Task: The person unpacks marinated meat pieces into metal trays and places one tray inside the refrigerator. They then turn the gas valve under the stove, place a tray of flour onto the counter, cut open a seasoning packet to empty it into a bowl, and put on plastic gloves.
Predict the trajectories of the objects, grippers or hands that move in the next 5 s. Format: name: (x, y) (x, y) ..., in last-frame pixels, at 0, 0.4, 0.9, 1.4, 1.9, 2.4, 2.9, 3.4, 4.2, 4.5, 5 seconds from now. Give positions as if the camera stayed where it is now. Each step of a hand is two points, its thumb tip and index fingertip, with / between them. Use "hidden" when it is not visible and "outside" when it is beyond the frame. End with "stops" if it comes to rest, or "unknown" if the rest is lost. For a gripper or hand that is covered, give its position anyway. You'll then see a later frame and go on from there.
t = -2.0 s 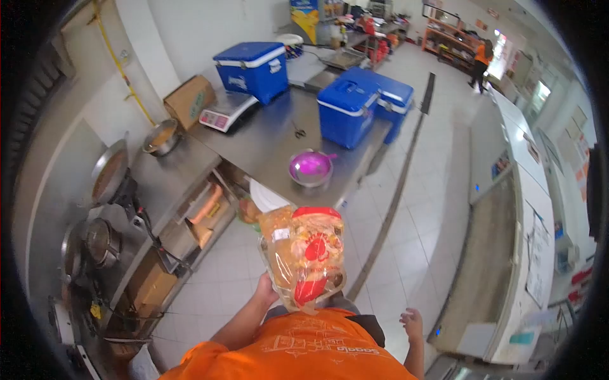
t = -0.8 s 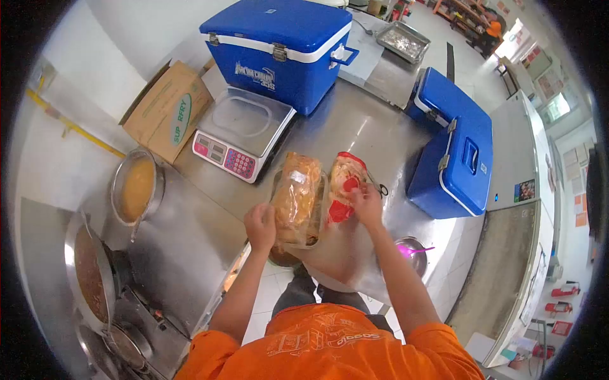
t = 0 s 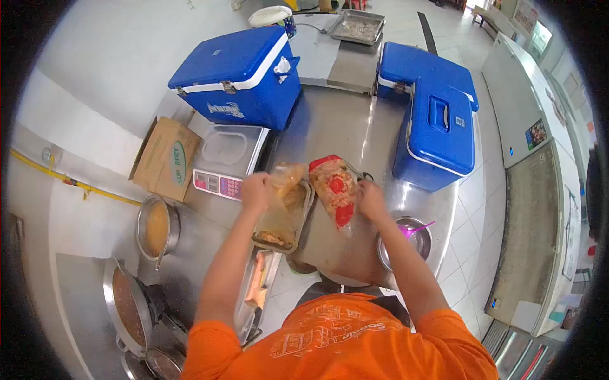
long clear bag of marinated meat: (285, 180) (353, 154) (375, 165) stops
metal tray with chicken pieces: (283, 215) (283, 215) (295, 205) (303, 206) (302, 204) (332, 224) (340, 204) (378, 214) (409, 236) (410, 207) (393, 183)
black-handled scissors: (363, 176) (375, 171) (391, 164) (390, 195) (324, 232) (378, 216) (388, 246) stops
clear plastic wrap sheet: (283, 215) (283, 215) (295, 202) (301, 204) (300, 202) (333, 223) (340, 201) (371, 205) (308, 166) (271, 185) (308, 230)
left hand: (268, 180)/(268, 182) (338, 159)/(337, 159) (275, 225)/(261, 225) (291, 236)/(291, 234) (300, 247)/(302, 238) (303, 256)/(300, 248) (320, 241)/(321, 232) (349, 216)/(348, 195) (269, 164)/(274, 162) (252, 174)/(253, 168) (303, 217)/(298, 214)
right hand: (359, 195)/(359, 186) (384, 177)/(384, 176) (396, 174)/(397, 168) (387, 202)/(390, 189) (327, 238)/(325, 241) (375, 220)/(367, 227) (393, 252)/(402, 251) (399, 248)/(398, 235) (451, 272)/(446, 257) (443, 238)/(436, 222) (424, 206)/(421, 200)

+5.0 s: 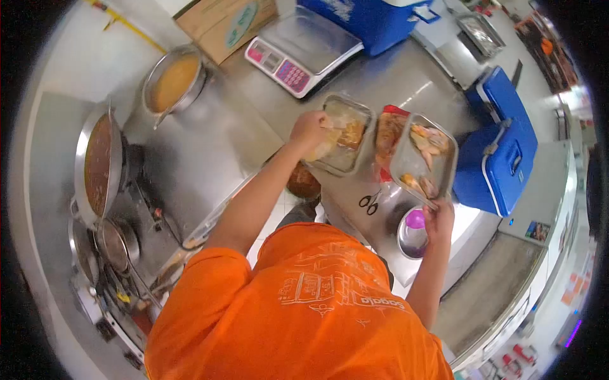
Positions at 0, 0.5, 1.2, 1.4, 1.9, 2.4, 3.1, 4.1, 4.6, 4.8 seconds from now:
red-printed plastic chicken bag: (388, 140) (388, 140) (392, 145) (390, 146) (393, 131) (390, 180) (404, 216) (409, 212) (423, 228) (419, 226)
metal tray with chicken pieces: (424, 160) (433, 182) (414, 106) (427, 128) (434, 196) (421, 152) stops
black-handled scissors: (370, 200) (370, 200) (370, 200) (370, 200) (370, 200) (370, 200) (395, 236) (427, 250) (428, 242) (428, 239)
clear plastic wrap sheet: (322, 141) (306, 181) hidden hidden hidden hidden hidden hidden hidden hidden
left hand: (327, 127)/(323, 121) (305, 188)/(301, 176) (397, 180)/(390, 178) (388, 163)/(385, 166) (422, 104)/(421, 112) (403, 150)/(394, 156) (424, 197)/(426, 180) (403, 213)/(415, 216) (447, 230)/(444, 227) (444, 223)/(440, 224)
right hand: (435, 197)/(434, 190) (445, 219)/(446, 209) (425, 128)/(420, 121) (437, 160)/(436, 155) (441, 220)/(442, 214) (414, 197)/(429, 194) (399, 242)/(403, 229) (418, 265)/(433, 251) (421, 253)/(428, 238) (421, 247)/(427, 239)

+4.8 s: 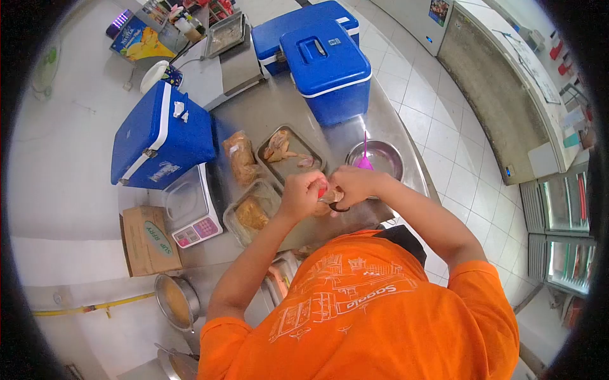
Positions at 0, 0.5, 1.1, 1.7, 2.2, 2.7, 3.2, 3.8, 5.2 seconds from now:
red-printed plastic chicken bag: (323, 202) (312, 206) (328, 218) (299, 190) (282, 161) (273, 156) (269, 155) (290, 181) (305, 222)
black-handled scissors: (335, 199) (325, 192) (401, 155) (403, 160) stops
left hand: (320, 180)/(320, 184) (276, 163)/(274, 162) (324, 230)/(327, 219) (266, 177)/(282, 175) (279, 175)/(303, 191) (256, 148)/(259, 157) (249, 146)/(256, 155) (291, 197)/(300, 208) (304, 241)/(298, 236)
right hand: (338, 210)/(337, 199) (339, 204)/(337, 191) (404, 158)/(404, 158) (319, 206)/(313, 180) (302, 170)/(302, 174) (273, 134)/(282, 137) (312, 149)/(315, 149) (313, 169)/(313, 169) (339, 231)/(338, 229)

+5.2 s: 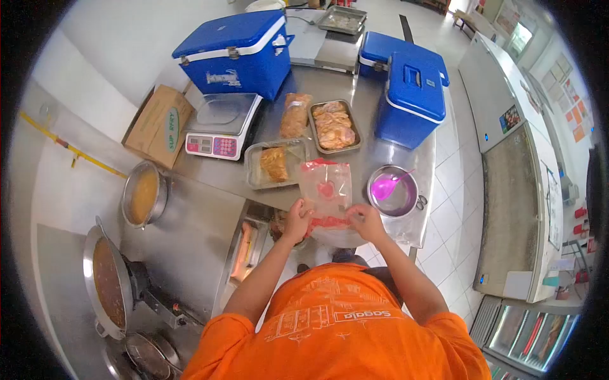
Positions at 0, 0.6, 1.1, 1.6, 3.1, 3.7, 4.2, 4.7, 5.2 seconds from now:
red-printed plastic chicken bag: (325, 194) (288, 239) (291, 240) (296, 243) (270, 223) (294, 230) (286, 231) stops
metal tray for small meat packet: (277, 163) (277, 163) (277, 163) (277, 163) (277, 163) (277, 163) (278, 165) (300, 189) (306, 181)
clear plastic wrap sheet: (277, 163) (277, 163) (277, 163) (277, 163) (277, 163) (277, 163) (277, 163) (300, 188) (314, 184)
small clear packet of orange meat: (274, 163) (274, 163) (274, 163) (274, 163) (274, 163) (274, 163) (274, 163) (296, 189) (308, 180)
left hand: (310, 210)/(308, 203) (268, 250)/(267, 245) (255, 252)/(250, 239) (276, 227)/(274, 220) (276, 280)/(267, 276) (281, 337)/(275, 333) (255, 181)/(235, 173) (266, 200)/(271, 194) (290, 169)/(295, 167)
right hand: (351, 217)/(350, 215) (294, 232)/(294, 223) (307, 249)/(308, 242) (310, 246)/(309, 241) (272, 232)/(270, 225) (280, 238)/(277, 230) (308, 223)/(305, 210) (328, 185)/(330, 176) (331, 200)/(332, 188)

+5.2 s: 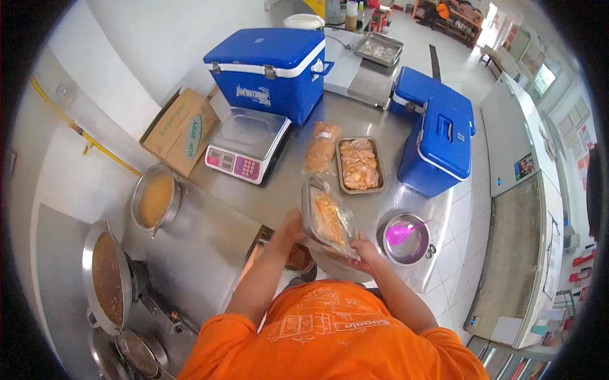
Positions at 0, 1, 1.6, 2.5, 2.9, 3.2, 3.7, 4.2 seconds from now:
metal tray for small meat packet: (325, 218) (295, 212) (297, 229) (300, 217) (303, 218) (313, 219) (304, 217) (304, 217)
clear plastic wrap sheet: (333, 223) (320, 199) (374, 195) (282, 255) hidden hidden hidden hidden
small clear packet of orange meat: (328, 218) (306, 203) (304, 222) (304, 209) (308, 210) (311, 207) (352, 209) (386, 207)
left hand: (314, 207)/(318, 205) (264, 224)/(274, 219) (269, 240)/(278, 233) (277, 253)/(266, 250) (290, 239)/(282, 239) (293, 240)/(282, 236) (330, 203)/(353, 216) (375, 204)/(389, 207)
right hand: (349, 244)/(351, 230) (371, 216)/(370, 206) (405, 196)/(403, 193) (321, 239)/(315, 229) (311, 224)/(320, 200) (307, 218)/(326, 203) (361, 212)/(360, 208) (399, 247)/(408, 247)

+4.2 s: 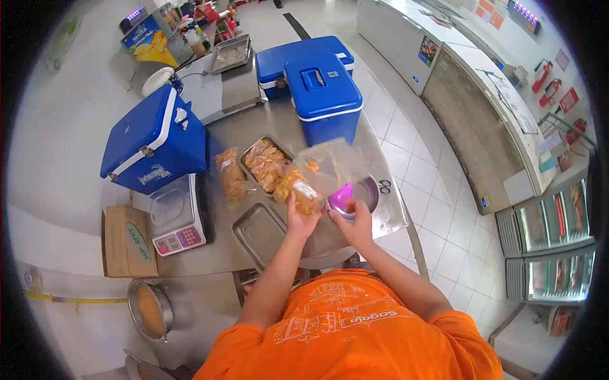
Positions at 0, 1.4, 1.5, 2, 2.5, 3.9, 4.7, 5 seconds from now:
small clear packet of orange meat: (306, 185) (346, 173) (351, 174) (359, 176) (363, 172) (369, 177) (369, 208) (361, 214)
left hand: (291, 192)/(307, 184) (331, 167)/(325, 163) (339, 166)/(336, 158) (359, 160)/(355, 156) (354, 148)/(353, 150) (350, 146)/(353, 149) (364, 189)/(367, 185) (360, 189)/(359, 189)
right hand: (337, 212)/(347, 205) (389, 169)/(399, 159) (384, 161)/(394, 141) (372, 126)/(369, 129) (380, 150)/(377, 150) (381, 150)/(381, 151) (378, 217)/(382, 223) (369, 209)/(370, 208)

